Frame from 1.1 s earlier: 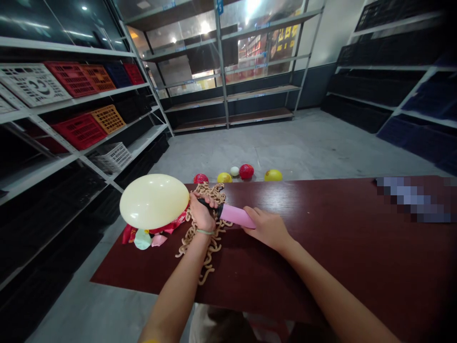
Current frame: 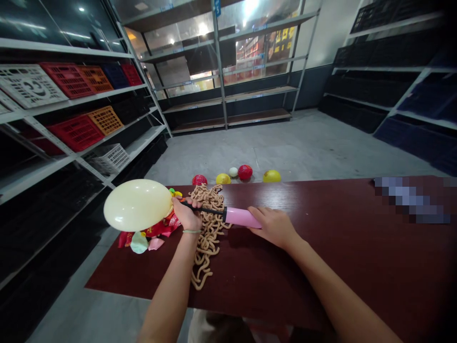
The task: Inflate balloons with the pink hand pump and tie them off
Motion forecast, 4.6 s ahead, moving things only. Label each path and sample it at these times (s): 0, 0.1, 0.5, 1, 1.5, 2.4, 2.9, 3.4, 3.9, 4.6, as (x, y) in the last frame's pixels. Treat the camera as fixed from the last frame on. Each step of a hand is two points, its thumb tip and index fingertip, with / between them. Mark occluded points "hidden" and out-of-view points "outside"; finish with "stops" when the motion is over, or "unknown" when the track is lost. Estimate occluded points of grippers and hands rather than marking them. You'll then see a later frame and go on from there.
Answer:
pale yellow balloon: (138, 205) (143, 207) (141, 209) (150, 185) (135, 207) (111, 199) (188, 169) (213, 174) (227, 174) (245, 186)
pink hand pump: (239, 217) (237, 218) (234, 216) (231, 219) (235, 219) (242, 216) (236, 229) (228, 233) stops
left hand: (178, 196)/(182, 198) (184, 196)/(188, 200) (180, 195)/(183, 198) (193, 195)/(196, 199) (182, 196)/(185, 200) (165, 190)/(171, 192) (206, 198)/(209, 208) (219, 205)/(216, 220) (223, 211)/(224, 219) (225, 211)/(225, 219)
right hand: (251, 225)/(250, 211) (248, 227)/(248, 213) (247, 225)/(246, 210) (242, 228)/(242, 214) (247, 225)/(246, 211) (251, 221)/(253, 204) (248, 231)/(244, 211) (252, 221)/(248, 205) (233, 217)/(208, 214) (226, 210)/(215, 202)

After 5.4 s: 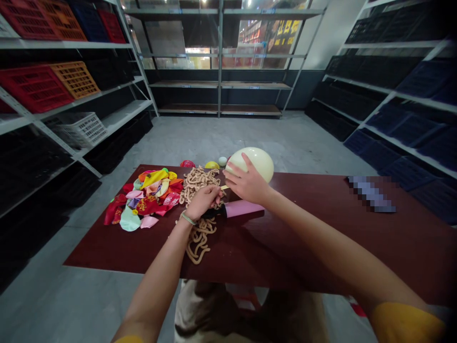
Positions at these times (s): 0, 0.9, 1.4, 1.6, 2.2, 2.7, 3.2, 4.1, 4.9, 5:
pale yellow balloon: (251, 167) (238, 174) (240, 176) (241, 174) (240, 181) (233, 179) (216, 154) (223, 152) (226, 168) (226, 169)
short piece of tan rope: hidden hidden (219, 214) (228, 203) (217, 158) (212, 176) (215, 179) (214, 185) (226, 182) (229, 182)
left hand: (222, 187)/(222, 196) (218, 188)/(216, 191) (220, 188)/(218, 189) (221, 189)/(220, 190) (219, 188)/(219, 187) (213, 182)/(213, 183) (207, 179)/(207, 181) (208, 179)/(207, 182) (221, 190)/(224, 184) (225, 192)/(227, 189)
right hand: (232, 185)/(223, 185) (222, 225)/(219, 223) (229, 211)/(227, 213) (240, 191)/(239, 191) (226, 143)/(225, 145) (220, 169)/(219, 171) (224, 183)/(225, 184) (218, 186)/(218, 187) (233, 174)/(232, 175) (236, 175)/(234, 176)

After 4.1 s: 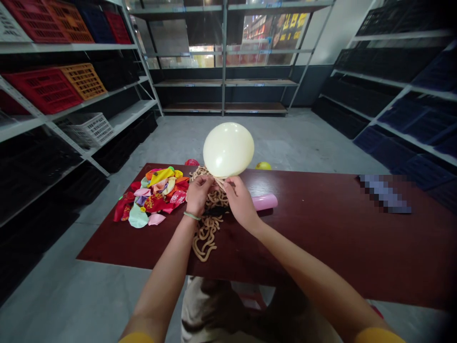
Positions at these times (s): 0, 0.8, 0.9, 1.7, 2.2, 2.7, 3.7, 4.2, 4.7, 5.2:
pale yellow balloon: (228, 150) (232, 161) (235, 161) (266, 164) (248, 163) (246, 164) (248, 164) (246, 163) (251, 164) (250, 164)
short piece of tan rope: (220, 183) (232, 180) (235, 181) (237, 192) (226, 187) (227, 188) (219, 182) (220, 185) (215, 184) (218, 187)
left hand: (214, 177)/(213, 180) (227, 188)/(229, 182) (231, 190)/(233, 188) (239, 199)/(238, 201) (224, 185)/(227, 195) (228, 187)/(225, 200) (226, 184)/(222, 187) (229, 190)/(225, 189) (222, 186)/(220, 185) (223, 189)/(221, 188)
right hand: (224, 184)/(224, 186) (240, 172)/(238, 173) (242, 173)/(240, 174) (236, 186)/(238, 185) (238, 182)/(233, 176) (228, 196)/(232, 188) (244, 182)/(244, 190) (232, 186)/(231, 188) (233, 183)/(231, 184) (228, 188)/(229, 189)

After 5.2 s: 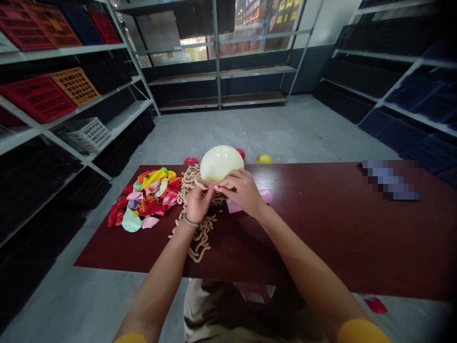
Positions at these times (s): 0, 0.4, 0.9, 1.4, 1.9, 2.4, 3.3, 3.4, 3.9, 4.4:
pale yellow balloon: (221, 164) (228, 165) (218, 161) (222, 163) (223, 166) (219, 152) (235, 135) (235, 135) hidden hidden
left hand: (214, 188)/(213, 187) (213, 184)/(213, 183) (213, 182)/(212, 184) (213, 183)/(213, 185) (210, 182)/(210, 183) (209, 181)/(208, 181) (226, 171)/(222, 159) (216, 174)/(216, 167) (161, 214)/(163, 209) (154, 223)/(158, 222)
right hand: (219, 187)/(220, 188) (226, 183)/(226, 187) (224, 187)/(225, 183) (221, 190)/(227, 189) (223, 191)/(226, 194) (225, 183)/(228, 184) (246, 168)/(246, 166) (242, 170)/(241, 169) (213, 200)/(206, 204) (196, 226)/(192, 228)

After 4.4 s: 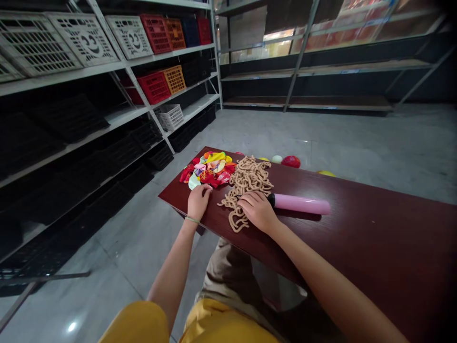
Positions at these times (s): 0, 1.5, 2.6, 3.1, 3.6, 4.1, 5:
pink hand pump: (291, 203) (291, 203) (291, 202) (314, 191) (311, 192) (308, 193) (295, 191)
pink balloon: hidden (287, 184) (260, 162) (256, 161) stops
left hand: (210, 190)/(212, 191) (281, 173)/(278, 184) (264, 165)/(267, 158) (262, 163)/(262, 156) (265, 163)/(261, 156) (272, 166)/(267, 159) (265, 162)/(274, 163)
right hand: (242, 205)/(238, 205) (303, 185)/(299, 187) (298, 210)/(295, 196) (317, 202)/(317, 181) (314, 202)/(314, 182) (311, 203)/(311, 183) (296, 203)/(297, 183)

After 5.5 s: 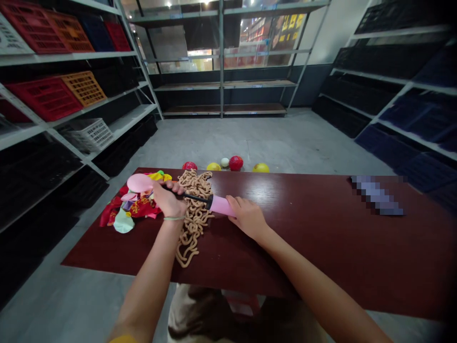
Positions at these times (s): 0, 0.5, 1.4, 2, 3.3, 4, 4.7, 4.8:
pink balloon: (140, 183) (150, 178) (167, 170) (162, 170) hidden (152, 177) (157, 176) (157, 173)
right hand: (230, 214)/(226, 198) (233, 211)/(234, 195) (235, 210)/(235, 195) (234, 209)/(233, 196) (231, 213)/(232, 200) (235, 211)/(235, 197) stops

